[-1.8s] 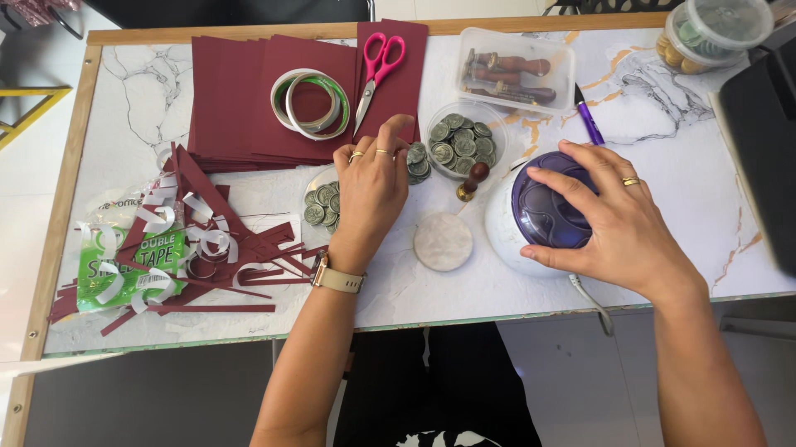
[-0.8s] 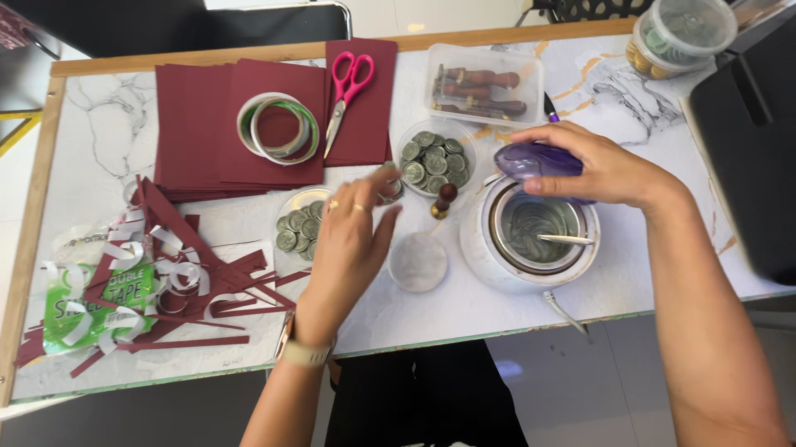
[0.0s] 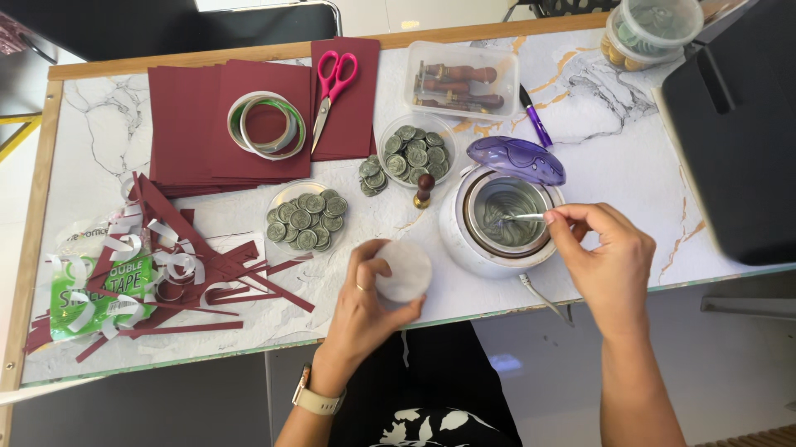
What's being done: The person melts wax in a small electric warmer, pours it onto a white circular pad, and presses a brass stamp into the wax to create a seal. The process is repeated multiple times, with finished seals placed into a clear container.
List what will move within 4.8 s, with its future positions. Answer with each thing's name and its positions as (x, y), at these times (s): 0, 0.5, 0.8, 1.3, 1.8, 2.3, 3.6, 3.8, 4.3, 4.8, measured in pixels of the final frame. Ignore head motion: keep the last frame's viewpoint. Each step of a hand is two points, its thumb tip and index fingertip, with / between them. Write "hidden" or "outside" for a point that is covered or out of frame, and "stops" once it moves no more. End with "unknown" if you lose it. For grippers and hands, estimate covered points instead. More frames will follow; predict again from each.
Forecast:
white circular pad: (402, 271) (479, 294) (479, 291) (481, 291) (483, 291) (483, 293) (447, 207) (447, 206) (447, 204) (448, 199)
small metal spoon: (526, 217) (522, 202) (505, 230) (506, 221) (505, 213) (508, 216) (541, 179) (544, 179) (548, 183) (550, 188)
left hand: (420, 298)/(387, 273) (492, 331)/(463, 294) (488, 326)/(462, 288) (492, 326)/(465, 288) (490, 325)/(467, 285) (491, 332)/(466, 289) (467, 239)/(430, 214) (467, 239)/(430, 214) (469, 235)/(435, 209) (469, 230)/(439, 206)
right hand: (551, 216)/(554, 220) (553, 207)/(540, 198) (541, 243)/(511, 237) (539, 226)/(512, 222) (524, 219)/(517, 214) (526, 207)/(527, 216) (583, 155)/(564, 170) (586, 158)/(569, 171) (592, 161)/(573, 175) (594, 163)/(576, 179)

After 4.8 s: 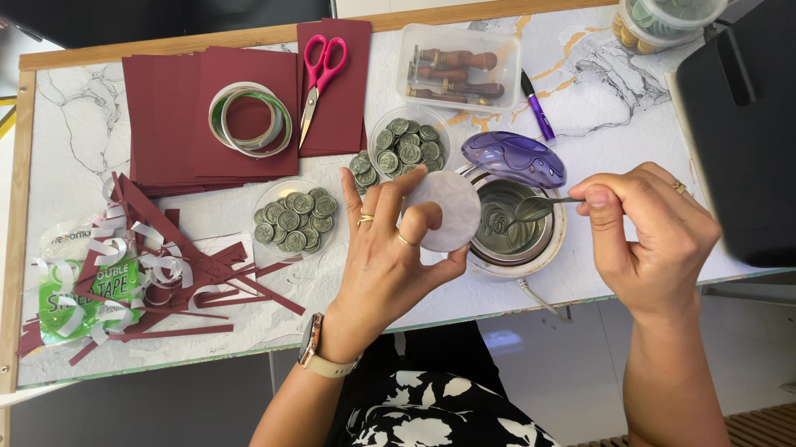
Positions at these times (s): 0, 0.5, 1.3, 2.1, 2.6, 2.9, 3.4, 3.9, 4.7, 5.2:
white circular pad: (440, 211) (483, 206) (488, 221) (492, 229) (483, 228) (487, 230) (491, 234) (491, 237) (479, 239) (478, 241)
small metal spoon: (550, 202) (578, 194) (543, 222) (536, 216) (529, 230) (542, 236) (556, 221) (537, 220) (526, 251) (545, 244)
left hand: (462, 242)/(430, 221) (499, 243)/(487, 202) (508, 259)/(482, 216) (509, 267)/(480, 226) (502, 264)/(473, 222) (505, 267)/(473, 226) (507, 272)/(478, 233) (509, 275)/(478, 234) (496, 273)/(465, 236) (498, 277)/(463, 240)
right hand: (598, 180)/(578, 193) (663, 178)/(629, 182) (606, 206)/(581, 211) (598, 198)/(574, 204) (597, 215)/(570, 220) (612, 221)/(585, 227) (623, 202)/(597, 210) (597, 203)/(572, 209) (590, 234)/(565, 238) (609, 228)/(584, 231)

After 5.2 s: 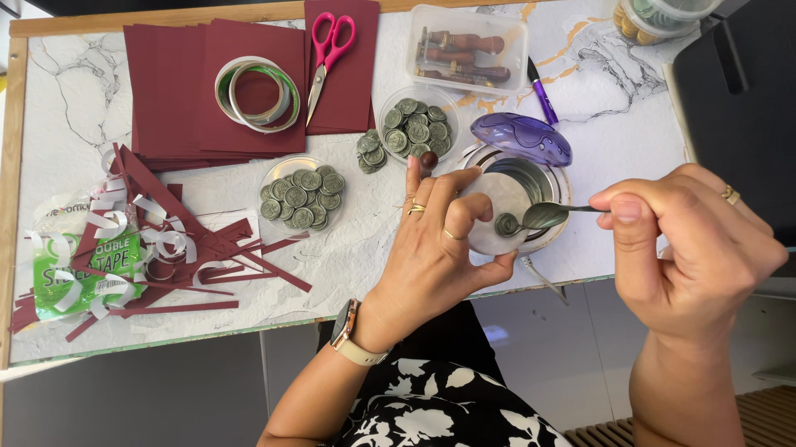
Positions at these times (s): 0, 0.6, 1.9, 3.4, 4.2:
white circular pad: (494, 214) (496, 216) (469, 210) (392, 217) (392, 215)
small metal spoon: (566, 210) (556, 195) (566, 194) hidden hidden
green wax seal: (506, 225) (509, 226) (481, 220) (400, 222) (399, 221)
left hand: (510, 250)/(480, 210) (515, 254)/(484, 212) (493, 246)/(449, 208) (406, 244)/(375, 221) (402, 243)/(377, 222)
right hand: (632, 189)/(603, 198) (612, 175)/(585, 183) (638, 182)/(612, 190) (553, 187)/(522, 182) (543, 179)/(512, 179)

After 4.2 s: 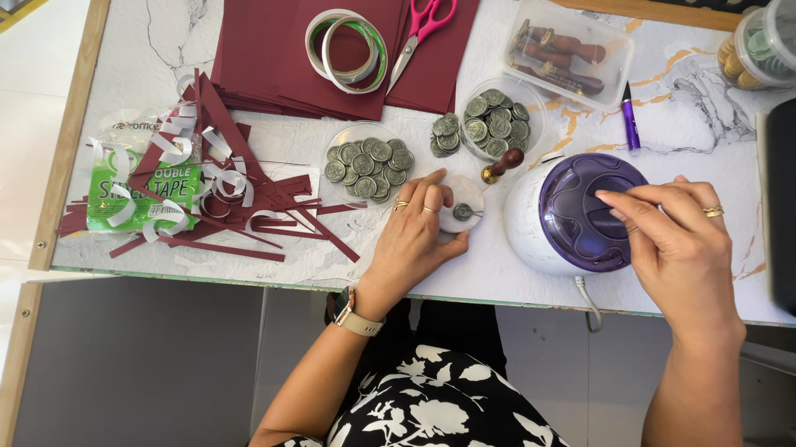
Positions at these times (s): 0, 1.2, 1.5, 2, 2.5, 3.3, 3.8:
brass stamp with wooden handle: (501, 166) (501, 166) (501, 166) (501, 166) (501, 166) (489, 203) (481, 204)
left hand: (463, 234)/(446, 207) (463, 234)/(447, 203) (462, 233)/(447, 204) (463, 233)/(448, 203) (463, 233)/(451, 199) (465, 234)/(449, 191) (466, 234)/(451, 192)
right hand: (635, 201)/(604, 194) (544, 244)/(575, 169) (542, 229)/(581, 168) (555, 251)/(568, 175) (557, 202)/(582, 144) (482, 203)/(482, 190) (472, 205)/(471, 193)

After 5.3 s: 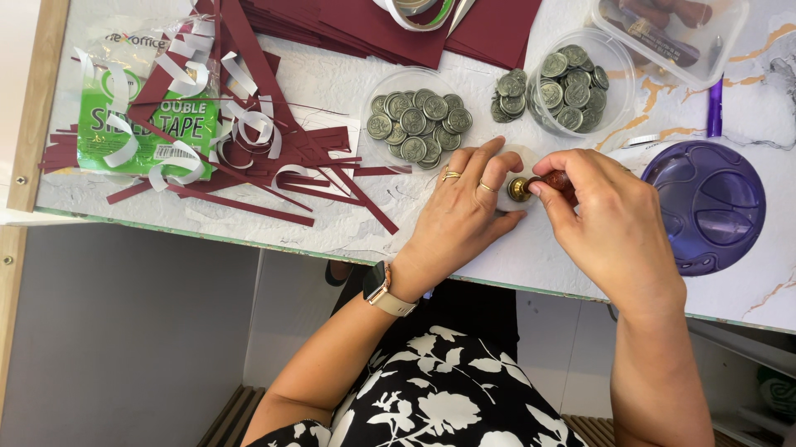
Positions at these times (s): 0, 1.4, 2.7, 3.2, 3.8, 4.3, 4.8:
brass stamp with wooden handle: (539, 186) (538, 186) (558, 198) (545, 197) (542, 200) (584, 189) (614, 205)
green wax seal: (516, 190) (516, 190) (516, 190) (516, 190) (516, 190) (544, 184) (559, 191)
left hand: (521, 213)/(516, 166) (521, 211)/(516, 165) (521, 225)/(528, 175) (524, 227)/(519, 164) (523, 228)/(521, 165) (526, 231)/(523, 164) (562, 234)/(513, 161)
right hand: (539, 186)/(542, 173) (538, 187)/(542, 175) (555, 204)/(569, 167) (544, 195)/(546, 172) (544, 196)/(547, 172) (581, 189)/(603, 163) (600, 199)/(655, 178)

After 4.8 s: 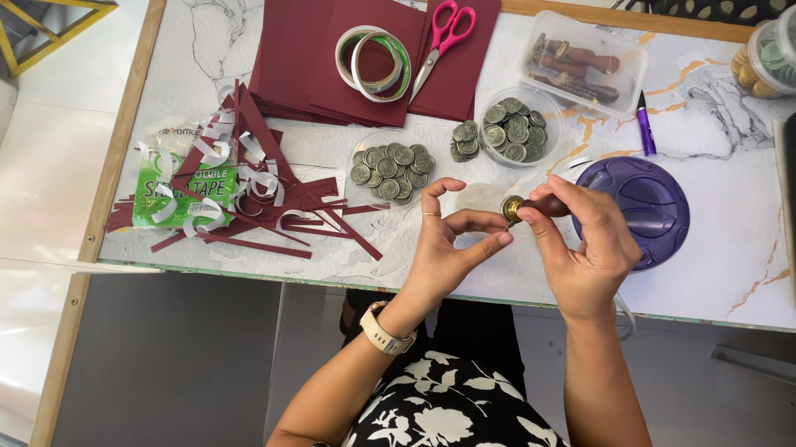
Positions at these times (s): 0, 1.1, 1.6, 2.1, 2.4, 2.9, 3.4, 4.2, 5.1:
brass stamp with wooden handle: (532, 207) (530, 204) (491, 200) (487, 202) (508, 191) (508, 143) stops
green wax seal: (511, 210) (471, 134) hidden hidden hidden hidden hidden hidden hidden
left hand: (510, 241)/(463, 188) (472, 154)/(477, 116) (461, 142)/(481, 94) (448, 134)/(458, 89) (461, 131)/(460, 93) (449, 109)/(458, 81) (450, 109)/(459, 81) (449, 108)/(458, 82) (457, 109)/(461, 88)
right hand: (521, 204)/(552, 181) (523, 204)/(552, 180) (484, 201)/(499, 175) (483, 204)/(499, 178) (506, 197)/(530, 183) (501, 152)/(529, 155) (508, 148)/(544, 140) (508, 150)/(529, 133) (513, 149)/(528, 127)

